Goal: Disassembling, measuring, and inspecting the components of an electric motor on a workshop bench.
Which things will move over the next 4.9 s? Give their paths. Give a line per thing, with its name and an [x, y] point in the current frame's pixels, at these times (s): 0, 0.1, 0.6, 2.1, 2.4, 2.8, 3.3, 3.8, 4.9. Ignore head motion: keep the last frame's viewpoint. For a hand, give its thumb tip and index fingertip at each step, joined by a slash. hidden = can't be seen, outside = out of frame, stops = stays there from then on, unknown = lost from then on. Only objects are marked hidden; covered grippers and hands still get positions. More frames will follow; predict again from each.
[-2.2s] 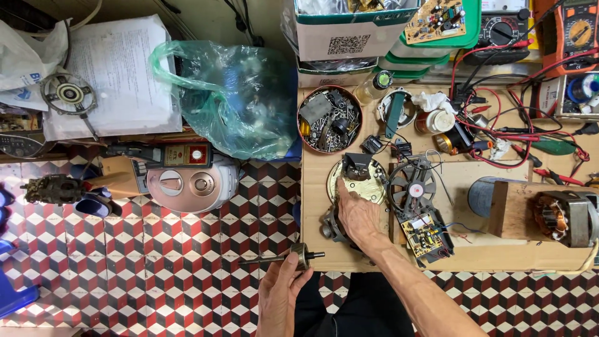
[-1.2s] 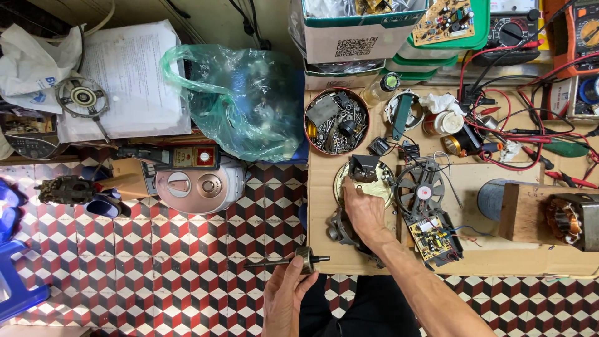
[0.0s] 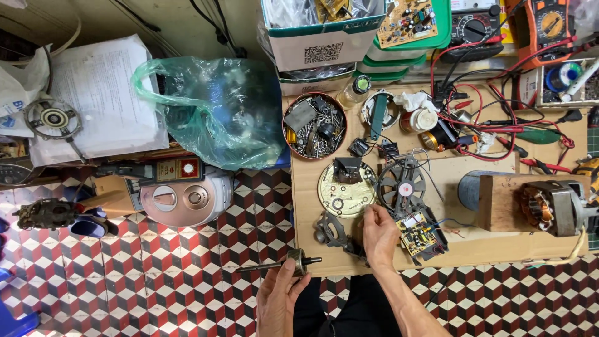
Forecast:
metal motor rotor with shaft: [296, 262] [297, 263] [300, 264] [321, 258] [322, 262] [325, 261] [334, 260] [336, 263] [347, 266]
small dark washer: hidden hidden hidden [368, 231] [380, 237] [380, 247] [371, 256] [365, 260] hidden
left hand: [288, 262]/[294, 263] [289, 261]/[295, 261] [292, 262]/[298, 262] [314, 256]/[321, 258] [314, 259]/[324, 259] [319, 258]/[327, 261] [329, 261]/[335, 251] [333, 268]/[339, 255] [335, 265]/[343, 261]
right hand: [367, 208]/[365, 208] [372, 210]/[374, 204] [365, 202]/[370, 197] [378, 230]/[369, 232] [388, 238]/[381, 234] [385, 252]/[381, 244] [384, 259]/[378, 252] [378, 264]/[371, 253] [375, 273]/[376, 264]

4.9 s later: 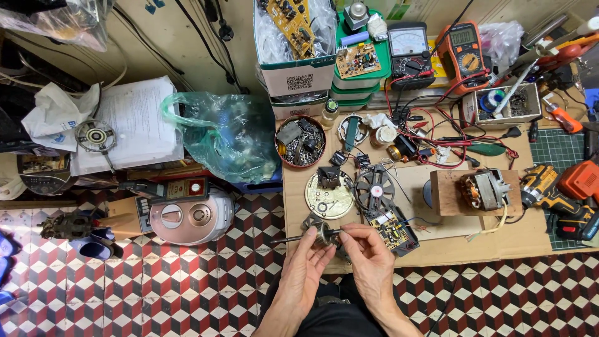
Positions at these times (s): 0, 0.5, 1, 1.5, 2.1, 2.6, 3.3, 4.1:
metal motor rotor with shaft: [322, 234] [320, 232] [328, 226] [313, 224] [264, 238] [272, 239] [269, 253] [265, 252]
gray metal bracket with small round motor: [312, 225] [312, 225] [312, 225] [312, 225] [302, 265] [330, 249] [325, 251] [325, 251]
left hand: [311, 231]/[319, 232] [311, 230]/[319, 230] [322, 230]/[323, 216] [305, 223]/[312, 214] [255, 239]/[263, 241] [262, 242]/[269, 243] [258, 254]/[269, 256] [255, 252]/[267, 254]
right hand: [345, 239]/[345, 232] [344, 239]/[346, 228] [344, 233]/[341, 224] [345, 234]/[345, 216] [325, 281]/[318, 246] [341, 263]/[345, 233] [318, 195]/[319, 188] [318, 191]/[319, 188]

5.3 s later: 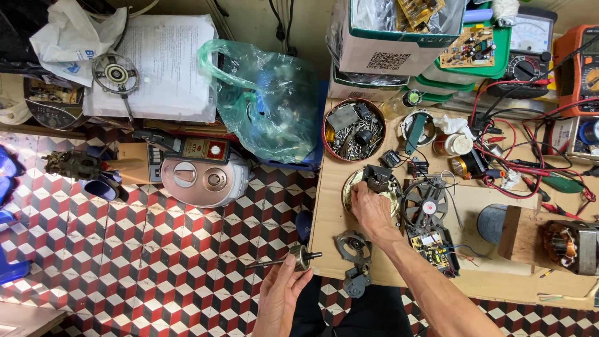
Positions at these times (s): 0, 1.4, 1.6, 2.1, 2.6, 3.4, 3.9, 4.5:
metal motor rotor with shaft: [299, 257] [516, 303] [526, 311] [551, 332] outside [533, 303] [463, 299] [472, 315]
left hand: [288, 257]/[298, 259] [520, 316]/[501, 287] [526, 324]/[501, 293] outside/[526, 309] outside/[557, 316] [526, 310]/[525, 300] [463, 315]/[452, 295] [470, 332]/[463, 311]
right hand: [356, 194]/[360, 191] [573, 312]/[559, 298] [574, 320]/[567, 306] outside/[587, 323] outside/[586, 325] outside outside [561, 272]/[566, 206]

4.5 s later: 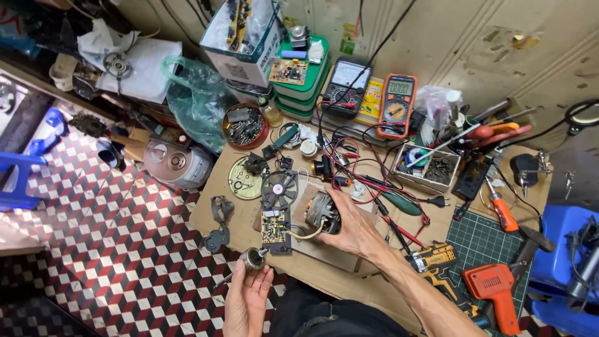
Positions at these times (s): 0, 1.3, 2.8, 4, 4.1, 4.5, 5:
metal motor rotor with shaft: [252, 260] [264, 266] [272, 266] [305, 264] [311, 263] [318, 260] [320, 262]
left hand: [238, 265]/[251, 258] [251, 269]/[266, 263] [259, 270]/[273, 265] [296, 266]/[306, 269] [301, 264]/[311, 266] [307, 262]/[319, 258] [311, 264]/[321, 258]
right hand: [319, 240]/[328, 187] [312, 237]/[317, 186] [338, 240]/[334, 221] [348, 252]/[350, 240] [351, 251]/[350, 242] [351, 253]/[348, 248] [349, 262]/[348, 253]

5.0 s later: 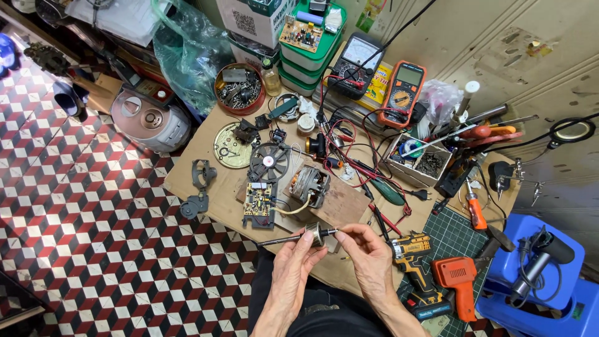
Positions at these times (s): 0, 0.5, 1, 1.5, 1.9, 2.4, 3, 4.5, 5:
metal motor rotor with shaft: [314, 235] [320, 235] [330, 232] [284, 266] [246, 291] [283, 236] [307, 179] [306, 177] [300, 175]
small crumpled white tissue: [347, 172] [347, 172] [347, 172] [347, 172] [344, 174] [337, 187] hidden [355, 204] [375, 204]
left hand: [305, 235]/[313, 231] [316, 240]/[317, 225] [326, 236]/[327, 220] [277, 273]/[276, 255] [237, 282]/[246, 275] [275, 240]/[278, 228] [305, 183]/[303, 171] [300, 179]/[305, 170] [294, 178]/[298, 168]
right hand: [342, 237]/[342, 228] [348, 242]/[345, 232] [358, 239]/[357, 224] [367, 185]/[365, 179] [348, 178]/[350, 175] [341, 189]/[343, 184] [337, 199]/[336, 187] [356, 214]/[354, 211] [387, 204]/[379, 204]

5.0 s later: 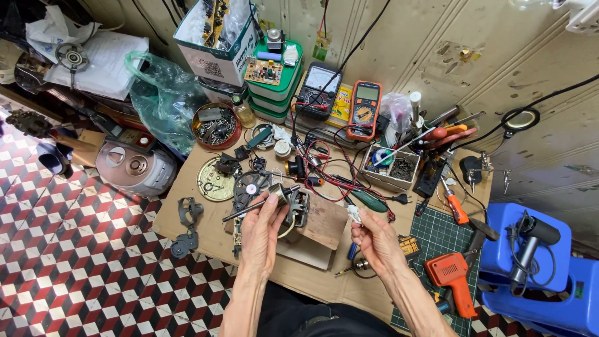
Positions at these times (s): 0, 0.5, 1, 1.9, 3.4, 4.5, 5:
metal motor rotor with shaft: [276, 196] [258, 221] [211, 221] [217, 203] [264, 203] [273, 205] [272, 203]
motor stator with copper windings: [296, 207] [296, 207] [296, 207] [298, 210] [301, 218] [295, 214] [287, 206]
small crumpled white tissue: [354, 214] [328, 189] stops
left hand: [270, 199]/[275, 190] [250, 224]/[260, 214] [200, 222]/[215, 219] [207, 200]/[223, 200] [256, 206]/[263, 196] [278, 216]/[270, 194] [270, 208]/[273, 197]
right hand: [363, 212]/[357, 214] [345, 194]/[352, 181] [289, 222]/[314, 191] [289, 231]/[306, 191] [296, 242]/[314, 197] [288, 240]/[305, 193] [280, 230]/[293, 186]

